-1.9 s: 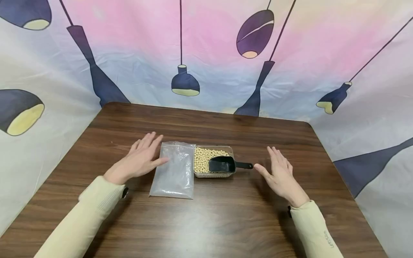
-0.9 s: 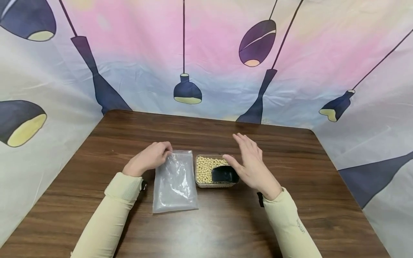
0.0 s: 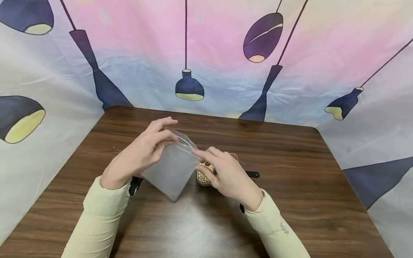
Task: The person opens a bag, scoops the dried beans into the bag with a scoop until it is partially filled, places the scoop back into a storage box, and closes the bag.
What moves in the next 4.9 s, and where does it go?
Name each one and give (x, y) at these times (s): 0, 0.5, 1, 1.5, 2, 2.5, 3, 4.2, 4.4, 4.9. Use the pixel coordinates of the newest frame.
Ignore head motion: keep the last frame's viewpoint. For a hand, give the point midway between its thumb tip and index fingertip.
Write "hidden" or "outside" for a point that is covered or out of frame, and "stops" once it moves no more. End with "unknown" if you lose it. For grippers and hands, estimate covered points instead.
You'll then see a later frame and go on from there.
clear plastic zip bag: (172, 166) (184, 160) (186, 152) (186, 154) (188, 151) (189, 153) (186, 153) (185, 157) stops
black plastic scoop: (250, 174) (250, 174) (250, 174) (250, 174) (250, 174) (250, 174) (250, 174) (240, 170) (245, 170) (256, 173)
left hand: (167, 143) (181, 146) (183, 150) (191, 150) (195, 151) (193, 147) (188, 141) (185, 147) (185, 148) (188, 149)
right hand: (188, 161) (187, 175) (187, 174) (183, 172) (182, 165) (189, 164) (256, 142) (251, 168) (256, 160) (254, 155)

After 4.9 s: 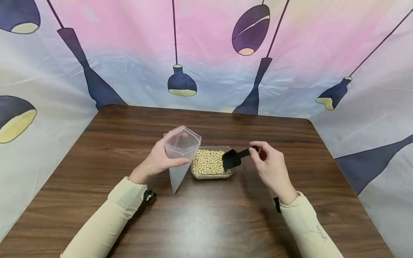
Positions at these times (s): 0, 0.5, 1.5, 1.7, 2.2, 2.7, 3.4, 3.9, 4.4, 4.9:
black plastic scoop: (236, 158) (228, 160) (228, 155) (231, 148) (220, 125) (206, 126) (203, 126) (202, 126) (202, 125) (233, 141)
right hand: (245, 147) (242, 157) (246, 155) (250, 148) (247, 125) (236, 122) (235, 120) (235, 119) (237, 118) (245, 129)

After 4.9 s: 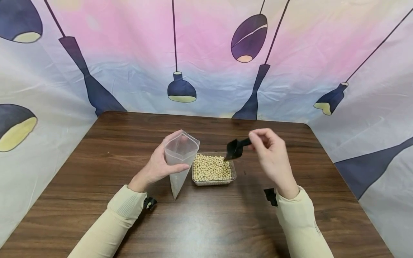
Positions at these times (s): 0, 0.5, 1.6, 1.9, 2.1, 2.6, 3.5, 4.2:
black plastic scoop: (237, 148) (233, 163) (227, 170) (226, 170) (226, 170) (227, 168) (231, 145) (216, 133)
right hand: (246, 134) (237, 152) (239, 166) (236, 168) (237, 168) (243, 166) (250, 148) (241, 134)

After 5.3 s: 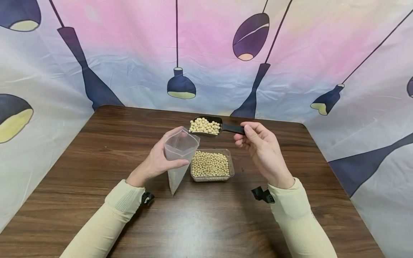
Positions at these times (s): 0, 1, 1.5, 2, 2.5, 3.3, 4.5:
black plastic scoop: (212, 126) (213, 126) (217, 124) (217, 123) (216, 124) (221, 121) (221, 118)
right hand: (238, 126) (242, 124) (245, 122) (244, 122) (245, 121) (250, 120) (251, 120)

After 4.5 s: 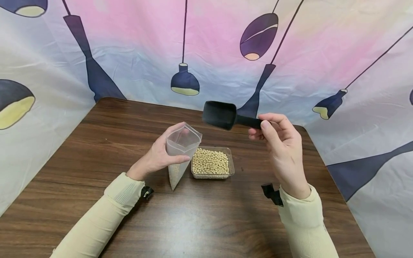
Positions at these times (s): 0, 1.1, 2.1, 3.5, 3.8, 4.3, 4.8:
black plastic scoop: (226, 117) (227, 153) (226, 157) (223, 164) (223, 164) (224, 158) (229, 147)
right hand: (256, 121) (232, 143) (234, 146) (233, 161) (236, 160) (241, 157) (247, 149)

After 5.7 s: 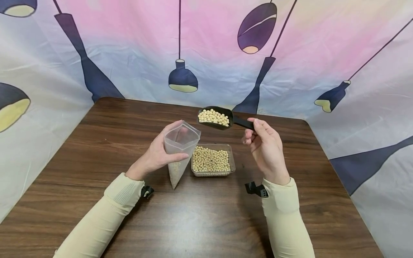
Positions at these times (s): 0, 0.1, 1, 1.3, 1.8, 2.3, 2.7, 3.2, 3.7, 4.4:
black plastic scoop: (221, 119) (221, 120) (217, 124) (216, 124) (217, 124) (212, 124) (212, 122) (212, 121) (212, 124) (238, 142)
right hand: (247, 120) (247, 120) (245, 121) (245, 120) (246, 120) (239, 120) (240, 117) (239, 118) (236, 121) (245, 132)

